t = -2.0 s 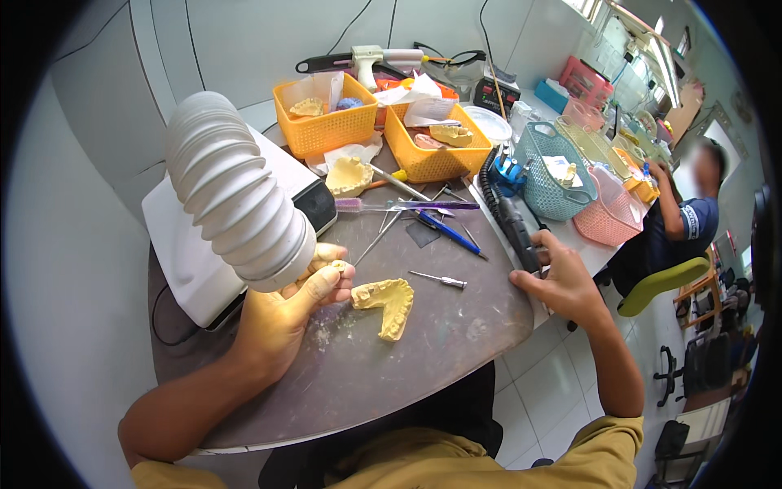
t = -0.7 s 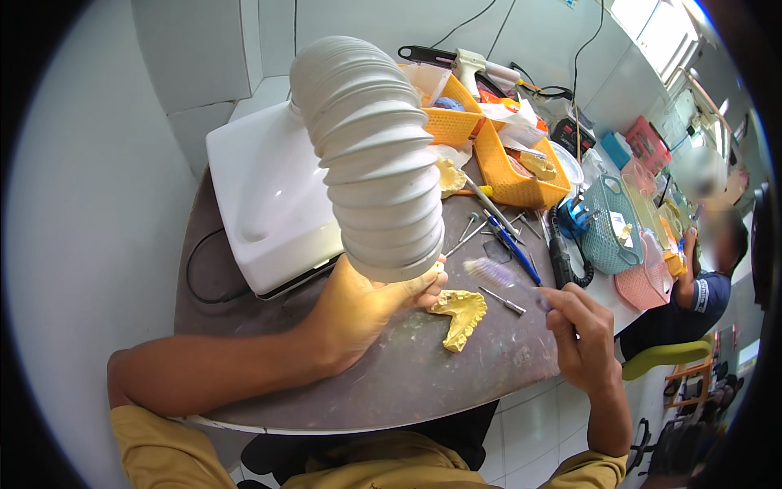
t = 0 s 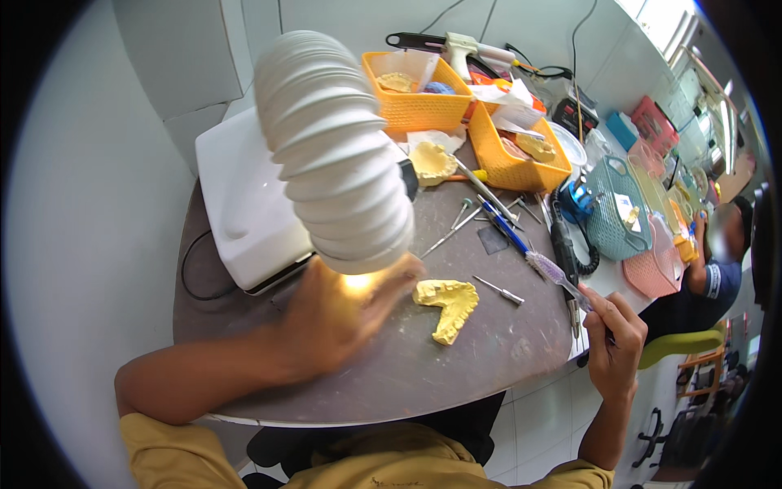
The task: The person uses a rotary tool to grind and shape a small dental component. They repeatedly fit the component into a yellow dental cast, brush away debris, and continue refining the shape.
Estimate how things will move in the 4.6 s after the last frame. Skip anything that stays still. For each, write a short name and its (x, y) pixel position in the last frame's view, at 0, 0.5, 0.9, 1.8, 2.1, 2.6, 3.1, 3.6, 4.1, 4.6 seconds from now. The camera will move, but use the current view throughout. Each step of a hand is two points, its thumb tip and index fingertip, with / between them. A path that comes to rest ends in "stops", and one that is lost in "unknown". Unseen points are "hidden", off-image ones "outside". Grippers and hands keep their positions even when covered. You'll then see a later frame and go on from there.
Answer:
purple toothbrush: (574, 291) (563, 385) (512, 392) (483, 421) (495, 429) (576, 407) (588, 374) (489, 359) (505, 346) (496, 331)
yellow horseshoe dental cast: (453, 303) (453, 303) (453, 303) (453, 303) (453, 303) (453, 303) (415, 334) (397, 348) (401, 346) (400, 342)
left hand: (400, 283)/(405, 270) (379, 440)/(386, 349) (324, 484)/(406, 374) (417, 386)/(405, 361) (373, 390)/(356, 373) (431, 384)/(435, 352) (433, 365)/(428, 345) (410, 361)/(376, 280) (421, 364)/(366, 271) (419, 359)/(379, 267)
right hand: (588, 315)/(583, 286) (561, 389)/(564, 364) (517, 416)/(519, 403) (494, 426)/(493, 414) (501, 430)/(499, 417) (574, 396)/(573, 377) (581, 369)/(582, 344) (521, 375)/(501, 347) (525, 367)/(507, 338) (519, 362)/(501, 333)

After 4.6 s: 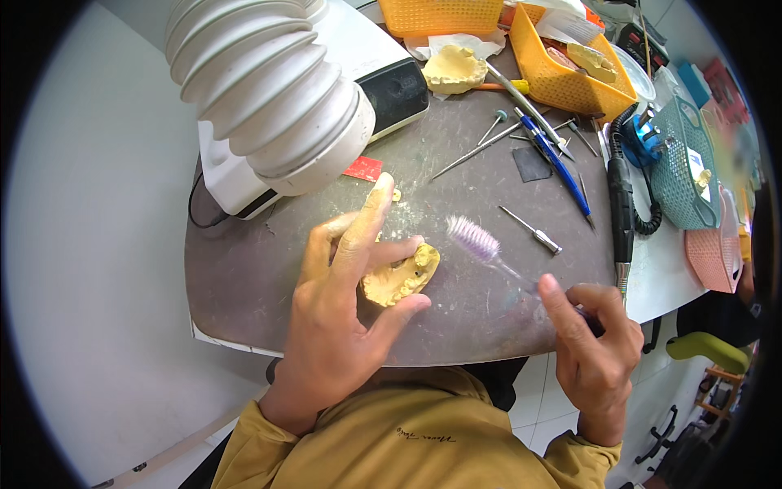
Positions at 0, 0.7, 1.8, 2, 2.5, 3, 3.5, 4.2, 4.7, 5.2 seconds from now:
purple toothbrush: (525, 284) (512, 307) (524, 325) (471, 316) (521, 293) (561, 197) (547, 201) (547, 201) (547, 201) (540, 197)
yellow horseshoe dental cast: (400, 280) (391, 267) (384, 291) (378, 291) (378, 288) (394, 289) (398, 202) stops
small tooth crown: (396, 194) (396, 194) (396, 194) (396, 194) (396, 194) (396, 194) (396, 194) (448, 254) (484, 297) (455, 270)
left hand: (427, 302)/(379, 187) (413, 291)/(335, 179) (414, 307)/(336, 220) (413, 308)/(331, 225) (410, 308)/(325, 217) (407, 313)/(373, 227) (289, 367)/(295, 374) (435, 300)/(431, 259) (471, 312)/(482, 281) (447, 278)/(446, 257)
right hand: (548, 328)/(528, 290) (538, 346)/(520, 304) (551, 349)/(537, 317) (530, 350)/(494, 313) (547, 335)/(524, 297) (586, 235)/(584, 194) (415, 204)/(427, 198) (532, 277)/(541, 264) (497, 302)/(496, 288) (565, 218)/(574, 214)

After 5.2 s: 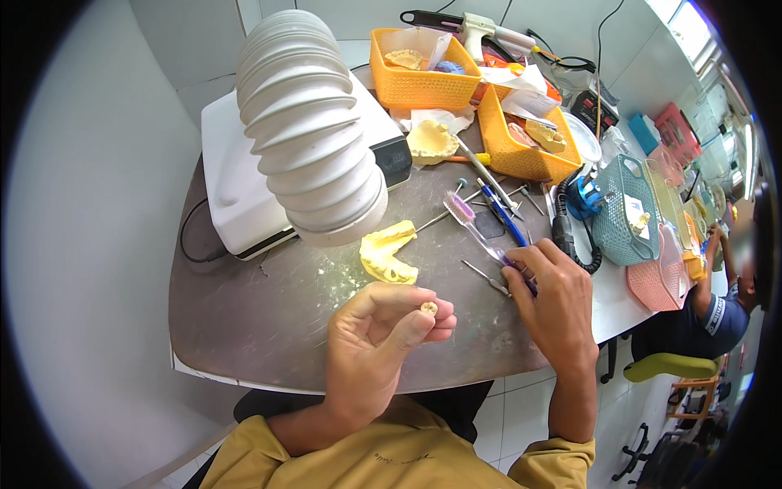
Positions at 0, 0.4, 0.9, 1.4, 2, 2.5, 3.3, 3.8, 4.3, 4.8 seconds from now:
purple toothbrush: (494, 252) (532, 349) (512, 349) (529, 367) (538, 340) (523, 268) (492, 257) stops
yellow horseshoe dental cast: (384, 254) (384, 254) (384, 254) (384, 254) (384, 254) (384, 254) (384, 254) (384, 254) (382, 275) (385, 261)
small tooth crown: (429, 309) (428, 316) (430, 319) (433, 316) (424, 313) (421, 312) (462, 301) (452, 301) (456, 296) (461, 291)
left hand: (425, 314)/(423, 299) (421, 322)/(422, 305) (427, 323)/(425, 306) (426, 322)/(425, 306) (418, 318)/(422, 301) (416, 316)/(416, 298) (411, 379)/(402, 353) (391, 302)/(394, 216) (395, 313)/(407, 243) (394, 303)/(404, 218)
right hand: (514, 267)/(521, 263) (536, 355)/(526, 316) (523, 366)/(523, 320) (524, 367)/(528, 322) (540, 348)/(545, 305) (542, 287)/(542, 253) (469, 327)/(464, 316) (493, 292)/(495, 291) (458, 307)/(468, 303) (467, 304)/(468, 295)

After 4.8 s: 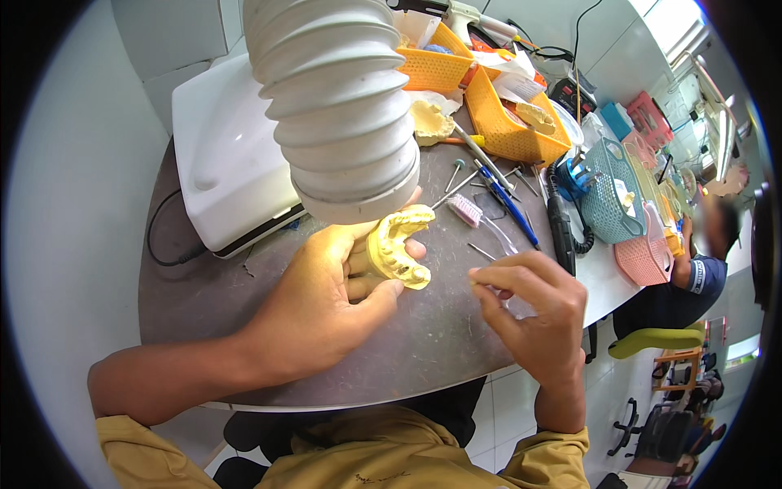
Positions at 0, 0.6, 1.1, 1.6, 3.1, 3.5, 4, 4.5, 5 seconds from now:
yellow horseshoe dental cast: (393, 247) (425, 267) (430, 269) (432, 270) (423, 273) (422, 276) (434, 324) stops
small tooth crown: (473, 275) (453, 276) (451, 282) (449, 281) (439, 313) (445, 308) hidden hidden hidden
small silver screwdriver: (484, 253) (484, 253) (484, 253) (484, 253) (484, 253) (484, 253) (484, 253) (500, 262) (483, 267)
left hand: (406, 294)/(407, 200) (429, 304)/(419, 231) (432, 306)/(421, 233) (432, 305)/(423, 234) (422, 324)/(431, 240) (421, 336)/(418, 240) (406, 355)/(416, 271) (394, 285)/(414, 258) (435, 267)/(444, 250)
right hand: (480, 289)/(481, 279) (460, 282)/(454, 262) (457, 286)/(453, 271) (461, 281)/(457, 270) (438, 317)/(454, 295) (452, 318)/(465, 281) (526, 281)/(530, 265) (504, 280)/(515, 266) (488, 279)/(498, 273)

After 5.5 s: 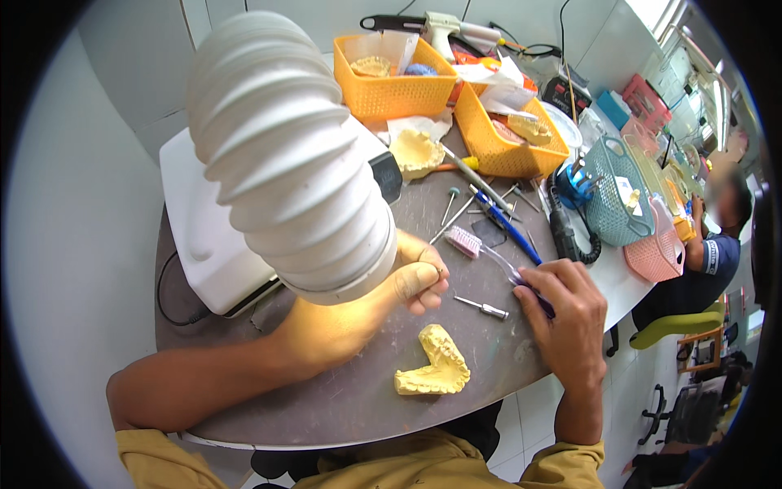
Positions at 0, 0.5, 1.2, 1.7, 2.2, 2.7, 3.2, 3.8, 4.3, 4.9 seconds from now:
purple toothbrush: (510, 270) (498, 295) (500, 245) stops
tiny metal screw: (440, 271) (445, 278) (451, 288) (476, 314) (496, 335) (472, 351) (462, 348) hidden hidden hidden
left hand: (431, 268)/(433, 271) (429, 266)/(430, 272) (440, 292)/(434, 293) (446, 311)/(454, 311) (419, 353)/(463, 319) (425, 360)/(453, 329) (433, 377)/(435, 338) (435, 376)/(434, 338) (425, 362)/(438, 339) (421, 349)/(434, 338)
right hand: (523, 290)/(534, 277) (524, 321)/(534, 276) (488, 293)/(492, 261) (513, 293)/(518, 293) (504, 335)/(505, 326) (480, 354)/(485, 343) (467, 354)/(477, 344) (464, 359)/(474, 347) (501, 319)/(505, 309) (571, 278)/(595, 290)

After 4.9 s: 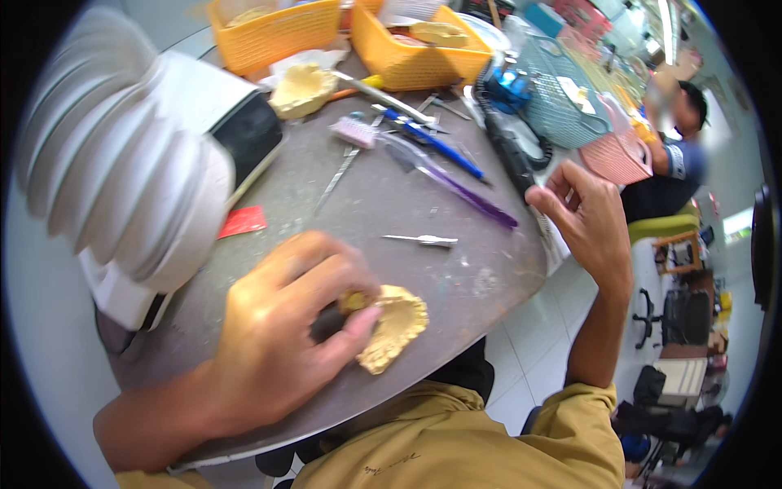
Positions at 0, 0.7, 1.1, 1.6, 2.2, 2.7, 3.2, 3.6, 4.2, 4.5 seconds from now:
black rotary handpiece: (512, 159) (571, 138) (585, 211) (495, 328) (461, 239) (457, 225) (454, 222) (444, 230) (450, 220) (464, 198)
yellow horseshoe dental cast: (393, 322) (387, 319) (364, 269) stops
small tooth crown: (377, 297) (378, 293) (354, 255) (326, 227) (320, 198) (334, 215) (341, 227) (335, 223) (333, 225) (347, 232)
left hand: (355, 304)/(362, 288) (359, 300)/(364, 282) (349, 275)/(352, 253) (321, 233)/(324, 215) (306, 215)/(308, 196) (332, 230)/(323, 214) (336, 242)/(331, 220) (326, 232)/(325, 209) (326, 236)/(325, 214) (334, 246)/(333, 223)
right hand: (524, 188)/(556, 199) (583, 163)/(564, 189) (537, 237)/(520, 223) (408, 363)/(436, 284) (373, 268)/(399, 184) (362, 214)/(372, 174) (364, 216)/(372, 182) (396, 220)/(381, 192) (390, 213)/(386, 177) (360, 245)/(376, 168)

